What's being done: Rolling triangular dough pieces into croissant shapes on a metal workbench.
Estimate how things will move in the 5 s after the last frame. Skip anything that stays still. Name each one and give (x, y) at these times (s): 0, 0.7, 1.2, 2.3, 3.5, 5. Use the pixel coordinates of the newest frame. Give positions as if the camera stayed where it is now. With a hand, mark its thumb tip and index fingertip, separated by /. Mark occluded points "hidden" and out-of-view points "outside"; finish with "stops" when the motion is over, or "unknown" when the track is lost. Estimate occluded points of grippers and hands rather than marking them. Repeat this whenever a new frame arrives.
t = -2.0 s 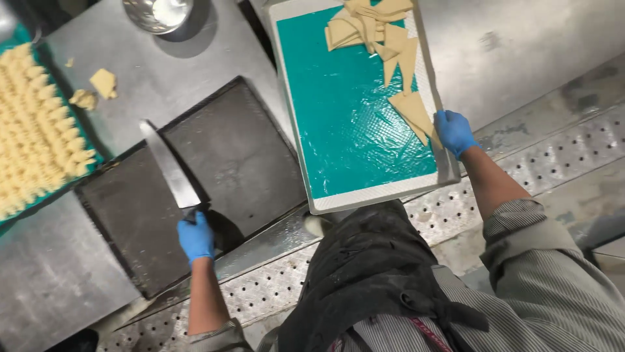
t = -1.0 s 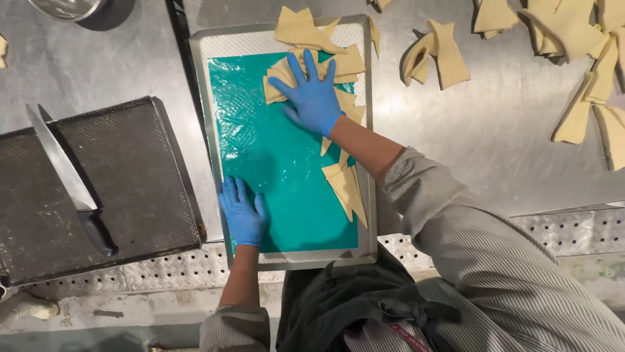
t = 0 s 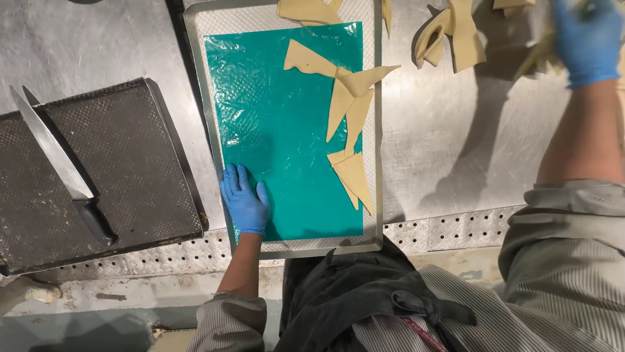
green plastic sheet: (288, 132) (288, 132) (288, 132) (288, 132) (288, 132) (267, 107)
thick stack of dough triangles: (411, 48) (540, 96) stops
small stack of dough triangles: (308, 10) (331, 30) (550, 43) hidden hidden hidden
loose bunch of dough triangles: (344, 86) (344, 86) (344, 86) (528, 65) hidden hidden
few overlapping dough triangles: (353, 171) (353, 171) (353, 171) (353, 171) (403, 165) hidden
left hand: (261, 182)/(239, 166) (266, 184)/(249, 164) (263, 183)/(245, 163) (256, 166)/(235, 147) (412, 181)/(410, 167) (171, 168)/(169, 153)

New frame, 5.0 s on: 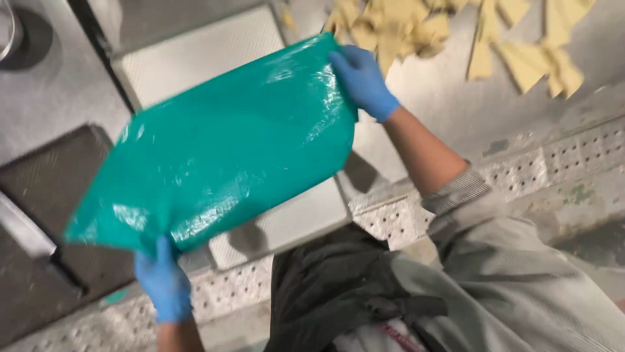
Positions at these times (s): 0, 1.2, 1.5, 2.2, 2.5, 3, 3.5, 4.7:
green plastic sheet: (229, 152) (303, 127) (308, 144) (296, 97) (280, 89) (277, 66) (511, 209) (511, 209)
left hand: (163, 238)/(158, 226) (193, 168)/(192, 176) (195, 171)/(193, 174) (176, 146)/(179, 151) (176, 135)/(166, 139) (251, 104)/(219, 80) (301, 240)/(285, 205) (392, 204)/(379, 202)
right hand: (332, 56)/(332, 64) (362, 90)/(358, 85) (339, 87)/(336, 94) (356, 39)/(362, 48) (339, 31)/(350, 24) (290, 87)/(296, 46) (405, 149)/(408, 138) (507, 227)/(495, 234)

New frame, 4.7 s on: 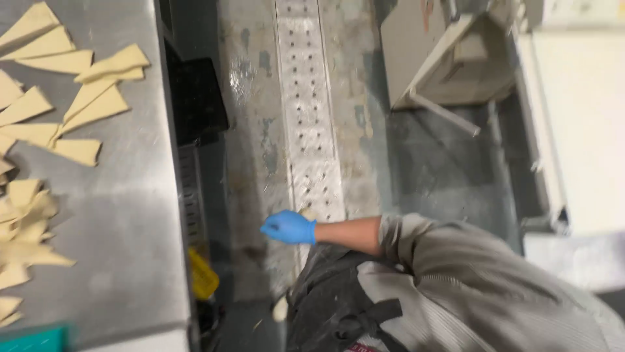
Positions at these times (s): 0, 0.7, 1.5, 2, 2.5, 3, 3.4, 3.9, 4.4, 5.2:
croissant dough triangle: (34, 255) (34, 255) (100, 231) (81, 324) (113, 232) (131, 238) (140, 266) (131, 272) (152, 255) (153, 253)
flat dough triangle: hidden hidden (95, 230) (76, 328) (28, 300) hidden hidden hidden hidden hidden
left hand: (189, 329)/(198, 318) (45, 330)/(60, 306) (92, 234)/(99, 226) (83, 343)/(70, 328) (15, 326)/(36, 296) (130, 249)/(129, 232) (174, 291)/(170, 286) (217, 247)/(177, 244) (195, 253)/(183, 256) (209, 254)/(180, 253)
right hand: (262, 234)/(271, 237) (199, 211)/(194, 204) (138, 234)/(136, 232) (74, 313)/(77, 317) (113, 233)/(109, 229) (133, 217)/(145, 223) (121, 274)/(126, 273) (74, 300)/(80, 299) (183, 258)/(162, 264) (210, 247)/(179, 252)

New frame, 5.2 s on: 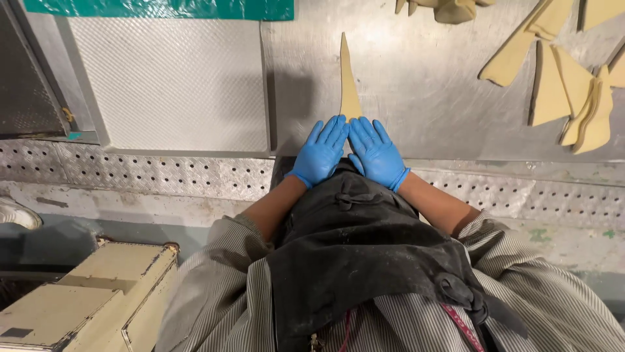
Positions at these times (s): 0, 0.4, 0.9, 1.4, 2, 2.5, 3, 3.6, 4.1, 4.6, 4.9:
croissant dough triangle: (349, 96) (357, 96) (341, 115) (356, 138) (379, 158) (399, 156) (375, 140) (272, 112) outside outside outside
left hand: (337, 149)/(345, 123) (335, 140)/(324, 106) (321, 130)/(304, 104) (332, 162)/(342, 144) (357, 172)/(366, 159) (365, 171)/(373, 153) (351, 157)/(361, 145) (217, 105)/(229, 93) outside outside outside
right hand: (349, 154)/(350, 124) (348, 147)/(344, 119) (338, 123)/(330, 109) (368, 154)/(351, 130) (403, 177)/(378, 152) (421, 176)/(398, 144) (393, 161)/(372, 131) (248, 120)/(245, 100) (249, 87)/(249, 75) (391, 105)/(395, 102) (498, 18)/(504, 18)

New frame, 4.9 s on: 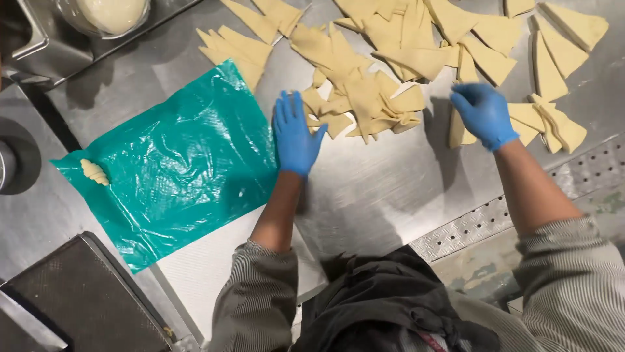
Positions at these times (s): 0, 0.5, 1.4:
flat dough piece: (311, 44) (311, 44) (257, 5)
left hand: (324, 131)/(299, 98) (259, 96)/(249, 111) (268, 44)/(261, 57)
right hand: (452, 98)/(455, 92) outside (365, 38)/(378, 11)

